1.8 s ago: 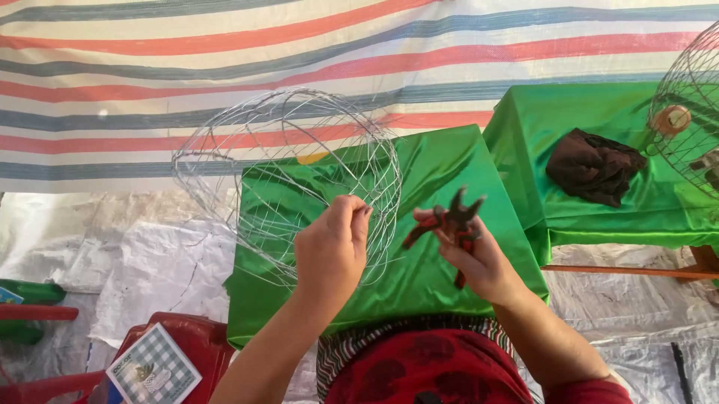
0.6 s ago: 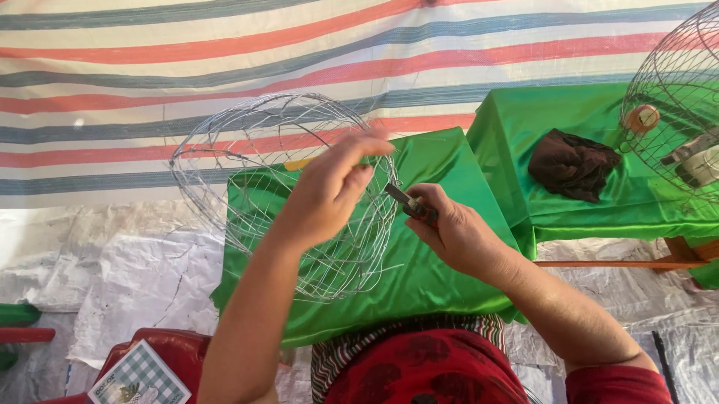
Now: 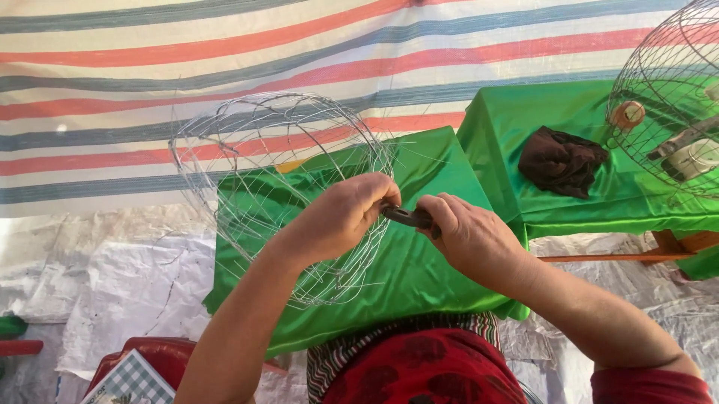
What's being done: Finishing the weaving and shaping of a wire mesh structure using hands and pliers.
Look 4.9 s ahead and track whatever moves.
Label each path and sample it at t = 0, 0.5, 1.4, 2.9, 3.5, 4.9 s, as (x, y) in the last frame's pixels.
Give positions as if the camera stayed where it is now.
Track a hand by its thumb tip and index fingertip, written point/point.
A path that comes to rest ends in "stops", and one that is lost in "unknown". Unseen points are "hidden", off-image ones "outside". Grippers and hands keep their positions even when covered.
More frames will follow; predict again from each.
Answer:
silver wire mesh basket: (285, 193) (292, 191) (295, 188) (298, 180) (300, 181) (288, 165)
red and black pliers: (420, 220) (442, 221) (477, 201) (496, 217) (484, 208) (379, 257)
left hand: (382, 204)/(393, 209) (393, 213)/(395, 213) (390, 195)/(394, 203) (424, 202)/(419, 213) (411, 206)/(405, 205) (189, 136)/(213, 139)
right hand: (429, 226)/(427, 212) (465, 218)/(455, 208) (521, 210)/(475, 174) (475, 233)/(461, 224) (463, 236)/(454, 205) (433, 298)/(442, 291)

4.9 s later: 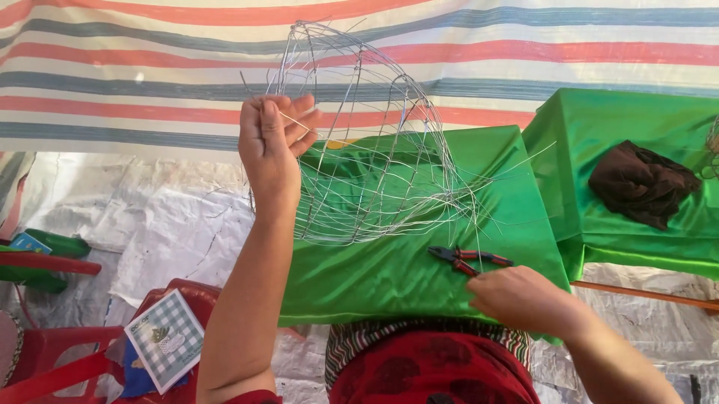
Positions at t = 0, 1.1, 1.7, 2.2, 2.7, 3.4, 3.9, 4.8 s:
silver wire mesh basket: (354, 146) (359, 145) (354, 161) (357, 160) (353, 159) (350, 161) (353, 157) (368, 145)
left hand: (266, 103)/(286, 108) (279, 74)/(262, 43) (288, 119)/(271, 94) (312, 120)/(325, 113) (325, 141)/(331, 147) (358, 202)/(320, 186) (368, 202)/(327, 182) (354, 188)/(343, 165)
right hand: (471, 305)/(481, 299) (362, 154)/(360, 153) (353, 177)/(346, 178) (371, 140)/(358, 127) (359, 138)/(354, 123) (371, 149)/(362, 152) (384, 157)/(355, 139) (419, 201)/(397, 187)

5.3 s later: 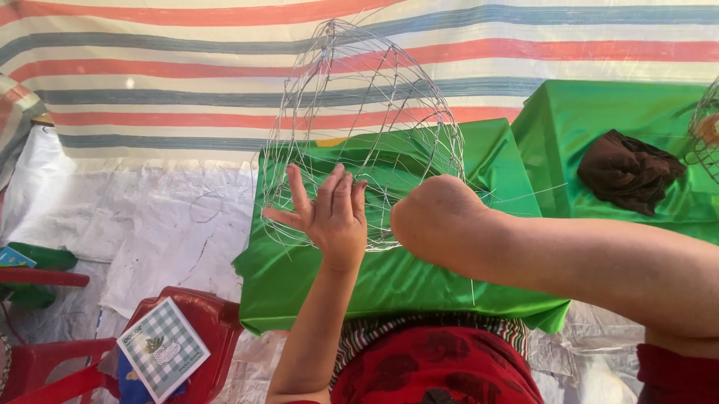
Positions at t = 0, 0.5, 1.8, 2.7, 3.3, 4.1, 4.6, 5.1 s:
silver wire mesh basket: (359, 144) (376, 144) (367, 146) (379, 149) stops
left hand: (366, 183)/(349, 178) (372, 181)/(374, 178) (367, 171)/(348, 179) (335, 140)/(330, 160) (326, 135)/(320, 152) (308, 119)/(315, 131) (308, 116)/(317, 128) (321, 148)/(322, 138)
right hand: (427, 221)/(429, 230) (382, 232)/(389, 250) (353, 189)/(350, 168) (366, 173)/(365, 164) (365, 167)/(361, 160) (373, 159)/(362, 152) (352, 171)/(351, 154) (365, 141)/(354, 133)

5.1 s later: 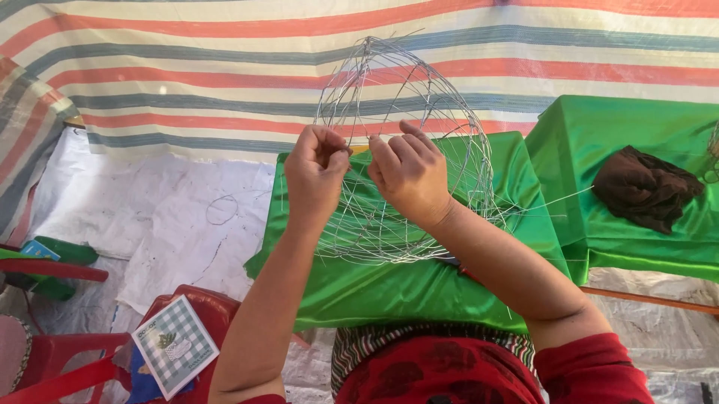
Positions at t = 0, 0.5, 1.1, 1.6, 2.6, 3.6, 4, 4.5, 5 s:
left hand: (341, 154)/(342, 145) (349, 150)/(351, 152) (340, 143)/(345, 144) (337, 168)/(337, 151) (328, 166)/(330, 156) (323, 162)/(325, 150) (323, 150)/(326, 161) (324, 141)/(330, 156) (325, 142)/(333, 157)
right hand: (383, 149)/(373, 141) (376, 157)/(373, 159) (364, 160)/(364, 165) (357, 169)/(358, 167) (357, 160)/(352, 157) (378, 153)/(372, 151) (356, 164)/(347, 161) (347, 170)/(346, 163) (350, 155)/(350, 166)

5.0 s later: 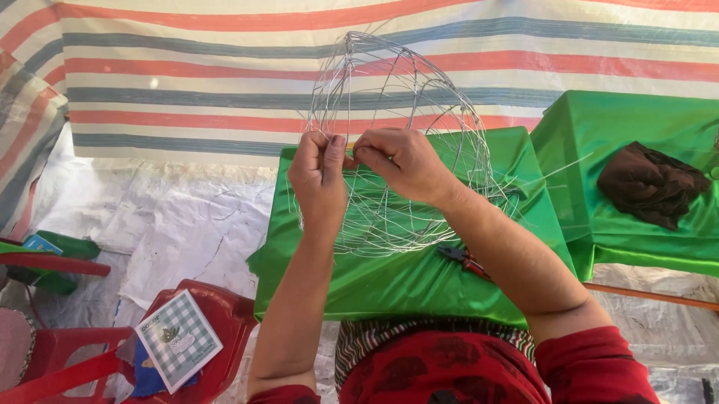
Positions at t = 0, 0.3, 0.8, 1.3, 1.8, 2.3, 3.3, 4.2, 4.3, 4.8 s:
silver wire mesh basket: (395, 150) (389, 144) (381, 150) (401, 154) (392, 157) (396, 162) (381, 175) (380, 178) (381, 178) (388, 176)
red and black pliers: (466, 260) (466, 260) (466, 260) (471, 258) (477, 278) (464, 253) (438, 262) (412, 240) (416, 237) (410, 244)
left hand: (332, 135)/(340, 151) (318, 120)/(326, 134) (304, 163)/(315, 167) (329, 161)/(329, 174) (312, 159)/(316, 170) (318, 189)/(325, 190) (283, 226)/(295, 231) (302, 244)/(315, 249) (304, 248)/(316, 251) (309, 249)/(322, 253)
right hand: (357, 149)/(357, 160) (369, 123)/(363, 119) (433, 225)/(421, 224) (478, 275)/(475, 250) (482, 286)/(471, 277) (442, 290)/(415, 253) (447, 285)/(420, 241) (469, 252)/(459, 254) (474, 250)/(471, 254) (475, 264)/(473, 266)

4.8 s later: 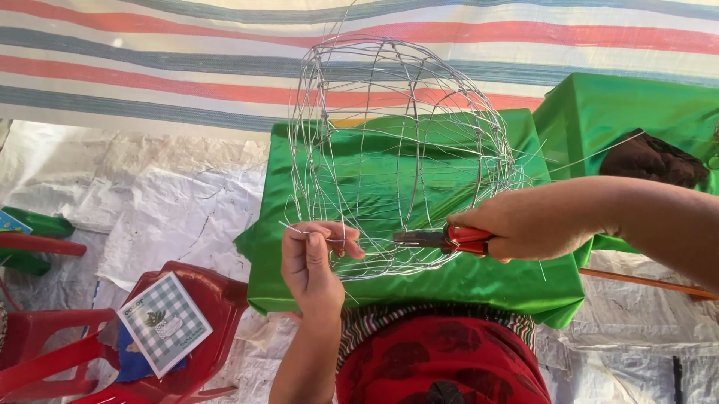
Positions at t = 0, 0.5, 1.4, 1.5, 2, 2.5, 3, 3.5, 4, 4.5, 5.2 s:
silver wire mesh basket: (401, 157) (409, 149) (426, 136) (425, 135) (418, 133) (405, 154) (391, 153) (390, 159) (384, 154) (385, 157) (390, 162)
red and black pliers: (452, 239) (443, 220) (461, 239) (461, 237) (467, 230) (493, 206) (597, 214) (424, 265) (412, 258) (429, 264) (452, 263)
left hand: (314, 236)/(328, 239) (339, 263)/(347, 261) (301, 171)/(316, 174) (304, 147)/(317, 137) (284, 65)/(300, 93) (263, 179)/(287, 196) (278, 196)/(301, 208) (292, 234)/(316, 238) (303, 250)/(326, 252) (330, 258)/(352, 263) (360, 272)/(382, 276)
right hand: (491, 253)/(488, 255) (451, 237)/(441, 214) (480, 252)/(476, 257) (474, 250)/(477, 253) (483, 248)/(482, 246) (503, 231)/(494, 201) (578, 237)/(556, 208) (434, 305)/(394, 286) (411, 288)/(401, 264) (426, 278)/(414, 262) (442, 277)/(437, 251)

